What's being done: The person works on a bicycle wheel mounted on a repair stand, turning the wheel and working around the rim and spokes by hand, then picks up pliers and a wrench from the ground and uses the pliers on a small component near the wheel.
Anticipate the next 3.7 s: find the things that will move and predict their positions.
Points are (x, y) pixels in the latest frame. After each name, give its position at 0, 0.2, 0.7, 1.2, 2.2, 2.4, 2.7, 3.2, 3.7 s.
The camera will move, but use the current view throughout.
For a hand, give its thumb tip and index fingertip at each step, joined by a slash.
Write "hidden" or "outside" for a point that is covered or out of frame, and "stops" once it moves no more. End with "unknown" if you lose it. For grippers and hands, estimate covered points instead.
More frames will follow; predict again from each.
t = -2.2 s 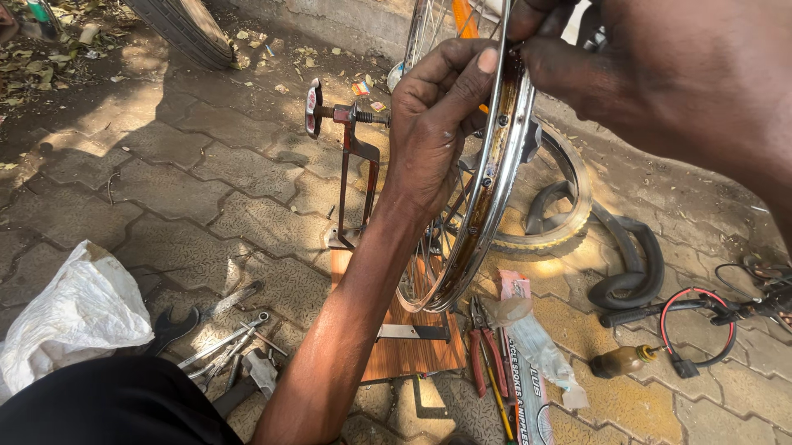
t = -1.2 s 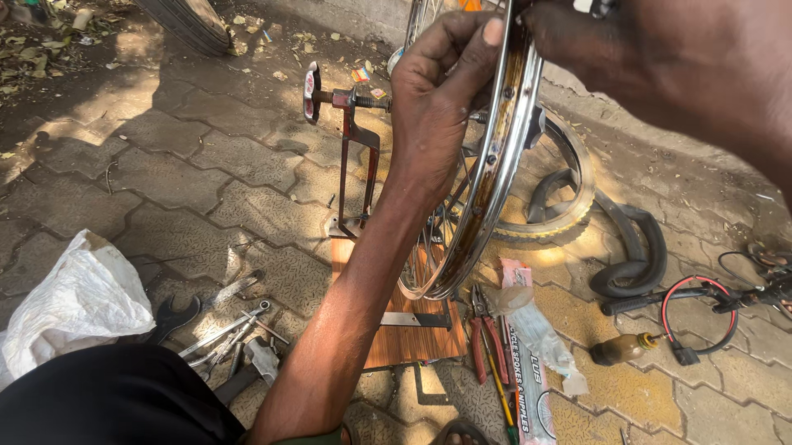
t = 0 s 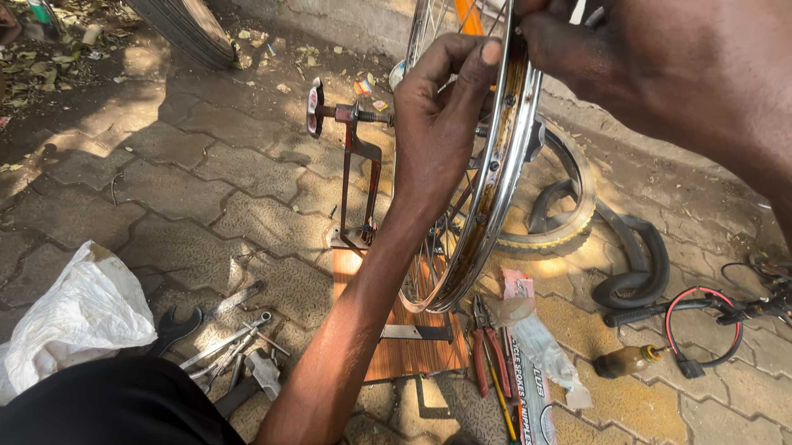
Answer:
chrome bicycle wheel with orange reflector: (480, 133) (474, 124) (481, 133) (477, 127) (481, 118) (480, 127) (471, 118) (457, 107) (457, 104)
left hand: (492, 53)/(502, 66) (486, 50)/(498, 59) (492, 54)/(503, 67) (486, 51)/(486, 51) (434, 66)/(447, 98) (414, 73)/(430, 89) (425, 127)/(428, 121) (370, 73)/(388, 29) (414, 80)/(422, 70)

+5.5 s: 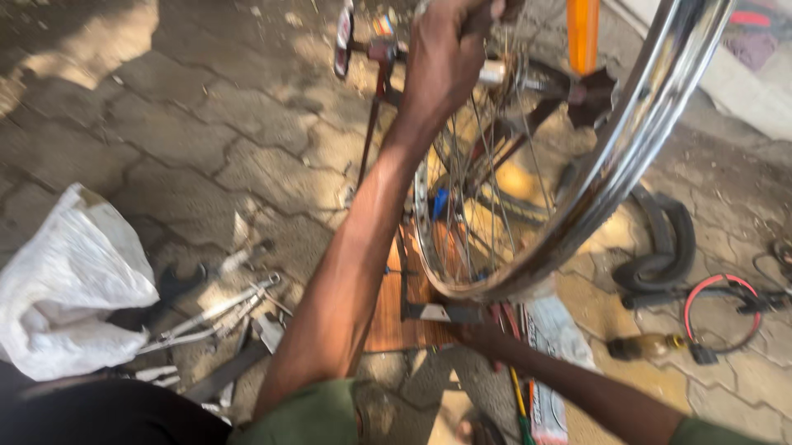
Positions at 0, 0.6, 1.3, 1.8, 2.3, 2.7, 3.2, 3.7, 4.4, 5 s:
chrome bicycle wheel with orange reflector: (544, 105) (523, 80) (490, 72) (506, 83) (518, 71) (523, 80) (532, 77) (553, 91) (544, 95) (535, 69)
left hand: outside (442, 20)/outside (445, 18)/outside (474, 25)/(476, 19) (481, 24)/(490, 9) (495, 26)/(504, 6) (468, 103)/(455, 118) (483, 134)/(498, 142) (480, 137)/(498, 137) (470, 136)/(487, 140)
right hand: (457, 355)/(438, 322) (486, 248)/(486, 239) outside outside outside outside outside outside outside (606, 24)/(566, 56)

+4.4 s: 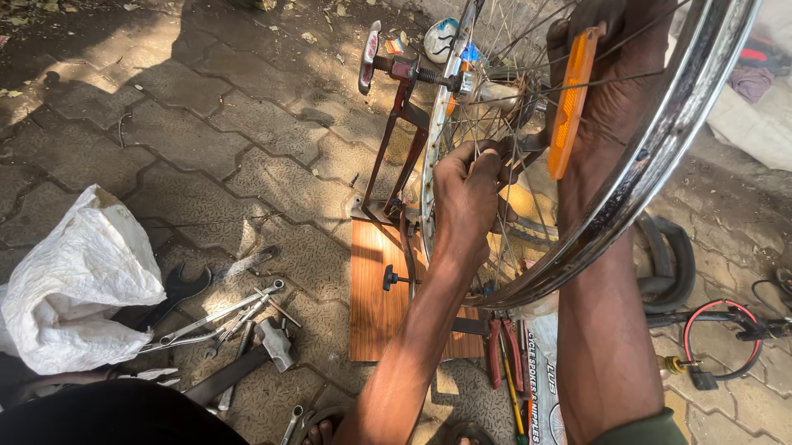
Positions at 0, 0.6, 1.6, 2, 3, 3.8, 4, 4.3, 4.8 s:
chrome bicycle wheel with orange reflector: (557, 117) (547, 103) (556, 111) (547, 119) (564, 116) (557, 117) (554, 125) (551, 142) (484, 197)
thin metal spoke: hidden hidden (557, 86) (538, 87) (481, 72) (475, 58) (477, 60) hidden hidden
left hand: (492, 155)/(510, 157) (482, 154)/(498, 159) (479, 139)/(496, 138) (480, 146)/(492, 144) (473, 84)/(456, 89) outside unknown
right hand: (645, 5)/outside (620, 53)/(580, 81) (638, 96)/(632, 96) (635, 118)/(634, 107) (567, 96)/(568, 88) (550, 85)/(549, 87) (548, 80)/(548, 78) (556, 82)/(561, 77) (568, 177)/(565, 176)

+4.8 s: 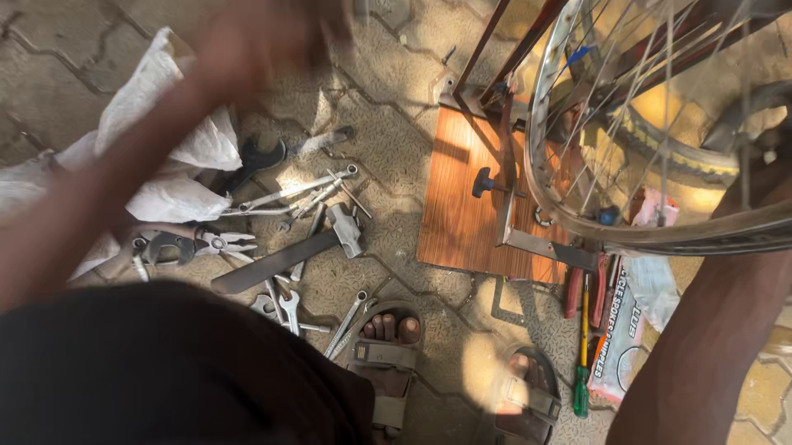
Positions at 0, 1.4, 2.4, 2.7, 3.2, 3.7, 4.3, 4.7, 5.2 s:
thin metal spoke: hidden (355, 241) (360, 214) (360, 214) (355, 207) (303, 222) (308, 213) stops
steel hammer with dark handle: (303, 251) (307, 233) (407, 120) (400, 123) stops
short steel chisel: (317, 220) (317, 220) (324, 196) (315, 183) (334, 189) (341, 195) (350, 195) (364, 201) (354, 196)
left hand: (348, 51)/(353, 47) (311, 247)/(294, 238) (323, 188)/(306, 188) (319, 177)/(319, 185) (335, 175)/(330, 175) (345, 177)/(336, 176) (358, 175)/(346, 174) (375, 181)/(367, 175) (372, 176)/(365, 172)
right hand: outside (382, 247)/(362, 208) (403, 137)/(398, 107) (390, 152)/(373, 143) (383, 187)/(383, 184) (380, 198)/(378, 188) (386, 194)/(383, 182) (388, 191)/(387, 184) (381, 212)/(384, 199)

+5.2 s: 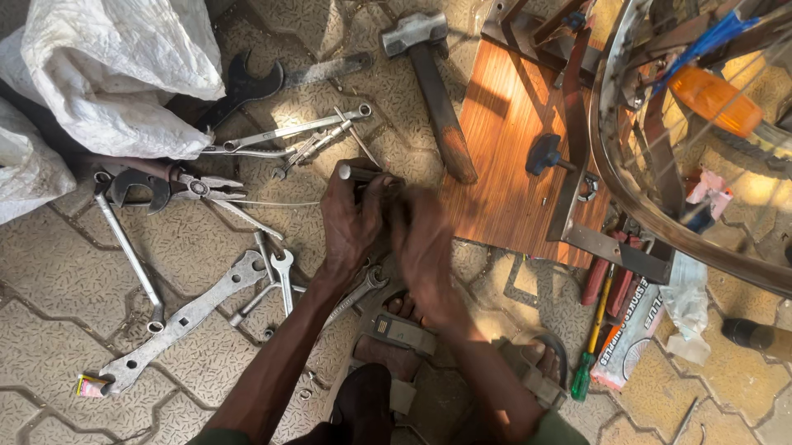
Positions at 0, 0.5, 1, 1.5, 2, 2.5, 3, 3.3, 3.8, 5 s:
thin metal spoke: (303, 204) (312, 228) (313, 237) (313, 238) (313, 238) (312, 247) stops
steel hammer with dark handle: (429, 82) (429, 82) (429, 82) (429, 82) (429, 82) (429, 82) (438, 97) (443, 120) (472, 158) (451, 232)
short steel chisel: (359, 176) (387, 164) (383, 179) (379, 180) (384, 181) (402, 186) (379, 210) (386, 194) (401, 187) (374, 244)
left hand: (387, 165)/(379, 158) (409, 173)/(390, 170) (408, 182)/(394, 173) (407, 178)/(392, 172) (413, 177)/(399, 169) (424, 182)/(404, 175) (410, 187)/(393, 180) (415, 184)/(393, 174) (420, 187)/(400, 184) (406, 210)/(395, 194)
right hand: (394, 208)/(399, 193) (374, 243)/(373, 212) (371, 249)/(373, 222) (369, 249)/(376, 216) (370, 250)/(374, 223) (450, 177)/(470, 156) (429, 149)/(440, 147) (448, 186)/(437, 187) (462, 249)/(472, 225) (463, 327)/(482, 287)

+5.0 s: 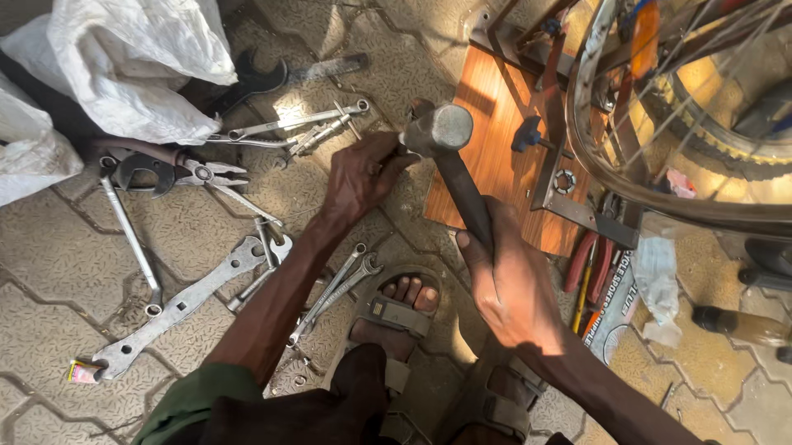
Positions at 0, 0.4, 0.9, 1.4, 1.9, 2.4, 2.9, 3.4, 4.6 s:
thin metal spoke: (333, 189) (333, 189) (333, 189) (333, 189) (333, 189) (370, 149) (430, 84) (434, 100) outside
steel hammer with dark handle: (454, 171) (533, 196) (519, 173) (453, 183) (415, 164) (409, 199) stops
short steel chisel: (402, 147) (403, 145) (402, 147) (400, 162) (361, 123) (377, 91) (377, 91) (377, 91) hidden
red-handled pliers: (592, 253) (592, 253) (592, 253) (592, 253) (592, 253) (592, 253) (588, 275) (499, 295) (432, 183)
left hand: (414, 159)/(405, 146) (415, 161)/(407, 145) (422, 156)/(411, 145) (423, 155)/(410, 141) (364, 146)/(351, 132) (336, 283)/(343, 276) (418, 123)/(428, 108) (424, 119)/(432, 107) (335, 25)/(368, 25)
right hand: (467, 239)/(482, 209) (468, 240)/(483, 207) (481, 246)/(507, 218) (455, 246)/(468, 224) (412, 211)/(433, 173) (477, 269)/(478, 248) (579, 257)/(602, 248) (501, 306)/(492, 278) (388, 176)/(370, 183)

